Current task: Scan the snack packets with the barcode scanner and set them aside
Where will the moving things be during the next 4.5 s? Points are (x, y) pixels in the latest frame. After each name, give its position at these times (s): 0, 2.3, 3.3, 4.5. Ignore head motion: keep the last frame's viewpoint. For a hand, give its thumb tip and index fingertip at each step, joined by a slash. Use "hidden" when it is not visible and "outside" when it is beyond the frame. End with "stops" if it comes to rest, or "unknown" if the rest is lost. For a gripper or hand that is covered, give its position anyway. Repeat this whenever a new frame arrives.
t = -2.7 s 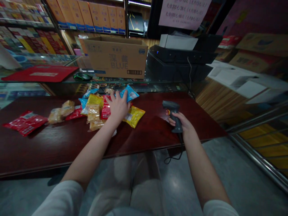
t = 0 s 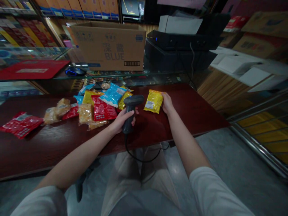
black barcode scanner: (130, 111) (118, 102) (130, 108) (115, 98)
yellow snack packet: (154, 101) (183, 103) stops
yellow snack packet: (125, 100) (127, 99) (151, 98) (167, 101)
blue snack packet: (113, 95) (113, 95) (113, 95) (124, 100)
left hand: (135, 111)/(136, 109) (119, 92)/(123, 92) (135, 104)/(133, 105) (117, 86)/(118, 87)
right hand: (160, 92)/(161, 95) (128, 97)/(131, 99) (156, 93)/(158, 95) (125, 99)/(131, 98)

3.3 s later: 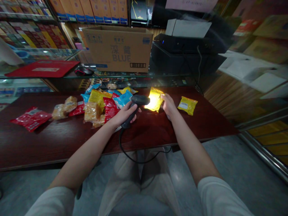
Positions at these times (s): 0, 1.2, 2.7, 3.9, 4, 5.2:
black barcode scanner: (134, 108) (119, 97) (123, 100) (119, 98) (121, 102) (109, 96)
yellow snack packet: (155, 100) (170, 106) stops
blue snack packet: (123, 100) (126, 101) (165, 97) (165, 100) stops
red snack packet: (129, 109) (129, 109) (129, 109) (155, 94) (156, 94) (161, 96)
left hand: (139, 104)/(137, 106) (122, 86)/(123, 87) (127, 93)/(127, 94) (123, 91)/(124, 92) (126, 94)/(127, 94) (113, 88)/(113, 89)
right hand: (160, 95)/(162, 97) (129, 99)/(135, 99) (171, 93)/(176, 91) (159, 96)/(165, 90) (160, 97)/(164, 90) (170, 95)/(175, 85)

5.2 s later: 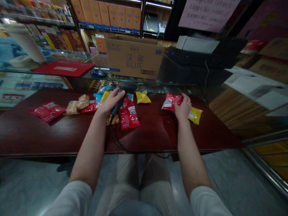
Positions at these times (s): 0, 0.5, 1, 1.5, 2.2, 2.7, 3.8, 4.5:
black barcode scanner: (122, 98) (122, 97) (130, 101) (116, 87) (124, 93) (138, 99) (132, 101) (132, 100)
red snack packet: (172, 103) (170, 108) stops
yellow snack packet: (143, 97) (140, 96) (149, 98) (157, 97) (157, 96) (165, 94) (175, 101) (169, 98)
red snack packet: (130, 118) (130, 118) (130, 118) (130, 118) (130, 118) (130, 118) (130, 118) (160, 108)
left hand: (126, 91)/(125, 92) (129, 94)/(127, 95) (136, 98)/(132, 100) (118, 82)/(119, 82) (123, 84)/(130, 89) (141, 95)/(142, 99) (135, 95)/(139, 97) (135, 95)/(138, 96)
right hand: (177, 103)/(182, 94) (144, 98)/(150, 93) (154, 105)/(156, 101) (161, 104)/(165, 100) (159, 104)/(162, 101) (164, 103)/(168, 100) (170, 101)/(173, 95) (162, 103)/(166, 103)

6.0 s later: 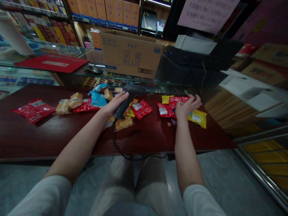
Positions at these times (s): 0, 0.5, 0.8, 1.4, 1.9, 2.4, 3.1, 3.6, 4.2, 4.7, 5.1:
black barcode scanner: (127, 100) (125, 97) (128, 100) (132, 105) (143, 102) (129, 95) (122, 101) (123, 101) (129, 104) (133, 110) (134, 106)
red snack packet: (141, 109) (142, 108) (160, 103) (158, 103) (169, 101) (168, 102) (166, 102) stops
clear-wrapped pastry: (120, 114) (120, 114) (120, 114) (120, 114) (120, 114) (120, 114) (136, 112) (157, 96) (155, 98) (177, 94) (175, 99)
clear-wrapped pastry: (123, 123) (123, 123) (123, 123) (123, 123) (123, 123) (123, 123) (123, 123) (123, 123) (123, 123) (123, 123) (140, 113)
left hand: (129, 93)/(134, 95) (126, 90)/(132, 92) (130, 93)/(135, 95) (137, 100)/(138, 102) (148, 97)/(149, 101) (132, 87)/(138, 90) (122, 92)/(129, 94) (124, 94)/(130, 96) (133, 100)/(132, 102) (135, 105)/(137, 108) (135, 100)/(137, 106)
right hand: (179, 101)/(184, 96) (146, 111)/(152, 109) (163, 99)/(168, 98) (163, 100)/(167, 98) (172, 99)/(178, 96) (164, 101)/(167, 96) (141, 118)/(138, 110) (164, 96)/(157, 99) (161, 98)/(155, 100) (175, 99)/(180, 95) (171, 100)/(176, 95)

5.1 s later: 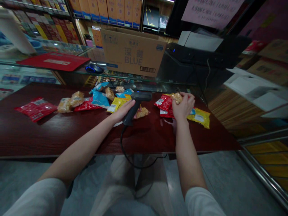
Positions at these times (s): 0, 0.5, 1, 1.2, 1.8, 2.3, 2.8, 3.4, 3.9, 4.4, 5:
black barcode scanner: (135, 106) (125, 100) (128, 103) (131, 106) (129, 103) (130, 106) (122, 100) (125, 101) (131, 106) (131, 106) (125, 104)
clear-wrapped pastry: (177, 98) (169, 102) stops
clear-wrapped pastry: (141, 113) (143, 114) (154, 101) (155, 102) (159, 98) (174, 98) (173, 101) stops
yellow snack packet: (135, 103) (135, 103) (135, 103) (135, 103) (135, 103) (135, 103) (140, 107) (155, 100) (150, 100) (152, 99) (158, 99)
left hand: (136, 100)/(138, 105) (124, 90)/(133, 100) (129, 95)/(135, 102) (134, 99)/(137, 106) (133, 97)/(133, 100) (133, 100)/(134, 104) (123, 89)/(128, 95) (127, 91)/(133, 99) (135, 99)/(136, 106) (135, 99)/(137, 107) (128, 95)/(130, 102)
right hand: (174, 99)/(178, 94) (145, 118)/(145, 111) (159, 99)/(152, 104) (159, 99)/(153, 103) (164, 97)/(159, 99) (175, 100)/(181, 94) (147, 110)/(150, 108) (158, 103)/(162, 102) (155, 105)/(159, 103) (156, 104)/(160, 102) (166, 102)/(165, 95)

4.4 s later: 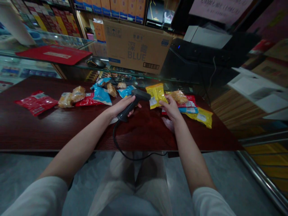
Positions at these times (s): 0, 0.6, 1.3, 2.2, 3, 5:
black barcode scanner: (134, 103) (128, 101) (121, 96) (135, 106) (134, 104) hidden
yellow snack packet: (156, 95) (163, 97) (154, 104) stops
yellow snack packet: (119, 99) (119, 99) (140, 109) (161, 103) (166, 99) (171, 94)
left hand: (138, 95)/(139, 103) (131, 91)/(132, 99) (121, 81)/(130, 92) (138, 98)/(140, 110) (139, 98)/(138, 100) unknown
right hand: (159, 101)/(163, 100) (169, 99)/(169, 93) (147, 110)/(150, 102) (169, 96)/(173, 95) (176, 93)/(179, 92) (151, 104)/(148, 102)

